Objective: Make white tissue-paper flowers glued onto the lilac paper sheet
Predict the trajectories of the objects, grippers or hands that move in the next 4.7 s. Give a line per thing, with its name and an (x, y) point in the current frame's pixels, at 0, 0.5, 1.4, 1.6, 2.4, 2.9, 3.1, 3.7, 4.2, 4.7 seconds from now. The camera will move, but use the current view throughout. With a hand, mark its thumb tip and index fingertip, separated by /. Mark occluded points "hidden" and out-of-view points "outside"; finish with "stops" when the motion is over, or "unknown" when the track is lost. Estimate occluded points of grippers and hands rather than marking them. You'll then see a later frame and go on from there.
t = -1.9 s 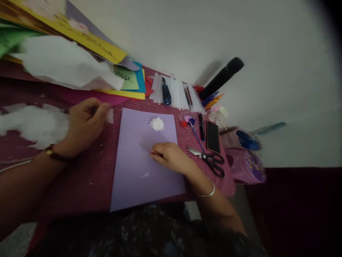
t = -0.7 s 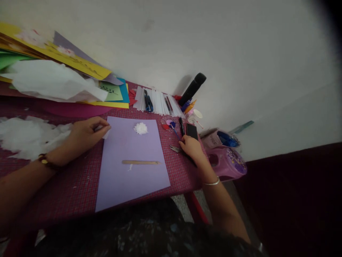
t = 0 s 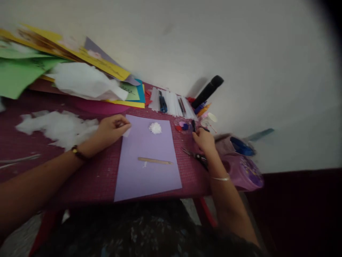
flat wooden stick: (155, 161) (155, 161) (152, 162) (152, 150) (154, 149) (158, 145) (159, 143) (155, 145) (155, 144) (153, 147)
small white tissue square: (127, 131) (134, 141) (125, 124) (129, 128) (122, 122) (125, 125) (128, 138) (142, 149) (127, 141) (132, 150)
tiny twisted white tissue piece: (145, 164) (145, 164) (145, 164) (145, 164) (145, 158) (149, 152) (150, 150) (148, 154) (149, 155) (148, 157)
left hand: (130, 126)/(127, 127) (140, 135)/(137, 136) (126, 123)/(119, 124) (128, 127)/(124, 128) (123, 122)/(119, 123) (127, 128)/(123, 128) (136, 142)/(131, 135) (147, 154)/(144, 154) (140, 141)/(132, 144) (142, 149)/(133, 158)
right hand: (193, 133)/(194, 135) (139, 142)/(141, 142) (156, 161)/(156, 162) (157, 155)/(149, 151) (148, 160)/(149, 157) (150, 152)/(154, 153) (152, 151)/(154, 150) (148, 153)/(149, 153) (150, 152)/(150, 152) (149, 154)/(151, 156)

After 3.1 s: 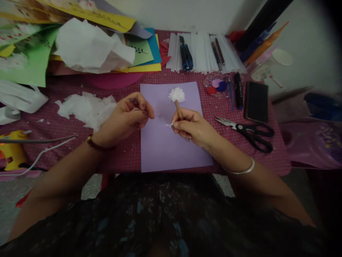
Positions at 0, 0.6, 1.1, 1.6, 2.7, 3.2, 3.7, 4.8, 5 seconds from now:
flat wooden stick: (180, 114) (176, 118) (176, 116) (173, 120) (184, 109) (193, 103) (190, 106) (186, 116) (185, 118)
small white tissue square: (139, 112) (160, 124) (136, 116) (144, 127) (173, 116) (178, 111) (175, 116) (182, 128) (184, 130)
tiny twisted white tissue piece: (169, 125) (168, 128) (170, 130) (168, 133) (174, 150) (174, 150) (174, 150) hidden hidden
left hand: (150, 116)/(143, 108) (167, 129)/(163, 129) (152, 114)/(145, 119) (153, 126)/(148, 135) (176, 117)/(171, 127) (174, 120)/(168, 119) (174, 116)/(171, 114) (174, 149)/(173, 152) (174, 135)/(171, 137)
right hand: (171, 125)/(175, 124) (167, 128)/(169, 128) (170, 127)/(170, 127) (169, 129)/(171, 131) (171, 114)/(177, 115) (179, 106)/(182, 107) (177, 109)/(179, 111) (183, 125)/(186, 125) (184, 127)/(185, 126)

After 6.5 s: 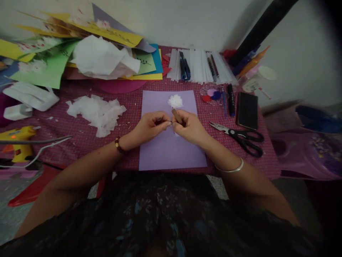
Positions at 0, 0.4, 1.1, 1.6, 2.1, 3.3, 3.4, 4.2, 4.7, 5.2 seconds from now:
flat wooden stick: (178, 118) (181, 114) (183, 119) (185, 115) (186, 116) (189, 116) (188, 116) (189, 121) (186, 117) (186, 118)
tiny twisted white tissue piece: (172, 123) (171, 122) (171, 123) (173, 121) (173, 125) (179, 119) (177, 120) (176, 125) (172, 122) (172, 123)
left hand: (171, 124)/(168, 127) (172, 122)/(167, 131) (170, 123)/(167, 129) (171, 124)/(167, 131) (171, 127)/(167, 136) (176, 124)/(168, 135) (176, 123)/(168, 135) (177, 120)/(169, 134) (176, 122)/(165, 133) (174, 121)/(165, 133)
right hand: (172, 125)/(177, 125) (171, 120)/(174, 122) (171, 125)/(174, 125) (173, 122)/(174, 122) (171, 126)/(175, 124) (176, 124)/(177, 121) (175, 124)/(176, 121) (179, 122)/(181, 123) (171, 121)/(176, 121) (173, 122)/(174, 119)

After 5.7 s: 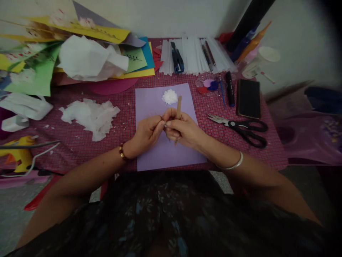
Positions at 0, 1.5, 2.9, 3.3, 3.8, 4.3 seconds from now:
left hand: (165, 123)/(158, 133) (167, 120)/(161, 134) (166, 119)/(155, 132) (165, 116)/(161, 132) (166, 117)/(161, 132) (171, 122)/(164, 139)
right hand: (165, 126)/(167, 120) (166, 126)/(165, 119) (167, 121)/(172, 124) (169, 115)/(173, 124) (164, 119)/(168, 119) (165, 124)/(165, 120)

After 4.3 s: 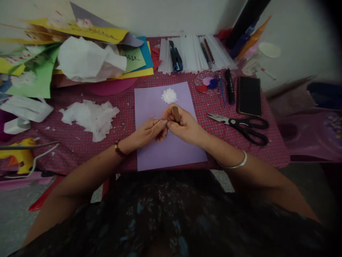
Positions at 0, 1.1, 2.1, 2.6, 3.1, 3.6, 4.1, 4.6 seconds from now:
left hand: (170, 121)/(164, 138) (169, 125)/(163, 141) (165, 124)/(165, 138) (168, 128)/(165, 139) (166, 127)/(168, 137) (165, 125)/(169, 136) (164, 124)/(167, 135) (166, 127)/(168, 137)
right hand: (164, 124)/(164, 120) (159, 124)/(166, 127) (159, 126)/(160, 125) (159, 123)/(162, 127) (160, 124)/(160, 123) (160, 123)/(160, 124) (160, 124)/(160, 122) (160, 122)/(160, 125)

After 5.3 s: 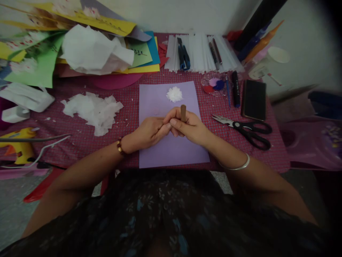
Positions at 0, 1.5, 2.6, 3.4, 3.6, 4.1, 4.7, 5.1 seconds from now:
flat wooden stick: (183, 116) (180, 116) (177, 115) (180, 115) (179, 114) (192, 108) (197, 93) (200, 93)
small white tissue square: hidden hidden hidden hidden hidden (178, 125) (180, 126) (184, 135)
left hand: (172, 126)/(175, 135) (172, 126)/(166, 136) (171, 126)/(170, 135) (171, 123)/(170, 134) (172, 124)/(170, 136) (144, 90)/(148, 112) (178, 122)/(172, 120) (178, 138)/(177, 141)
right hand: (169, 121)/(167, 124) (166, 123)/(165, 124) (167, 120)/(166, 124) (168, 123)/(166, 123) (168, 127)/(166, 123) (200, 86)/(181, 105) (207, 80)/(187, 90) (202, 83)/(185, 93)

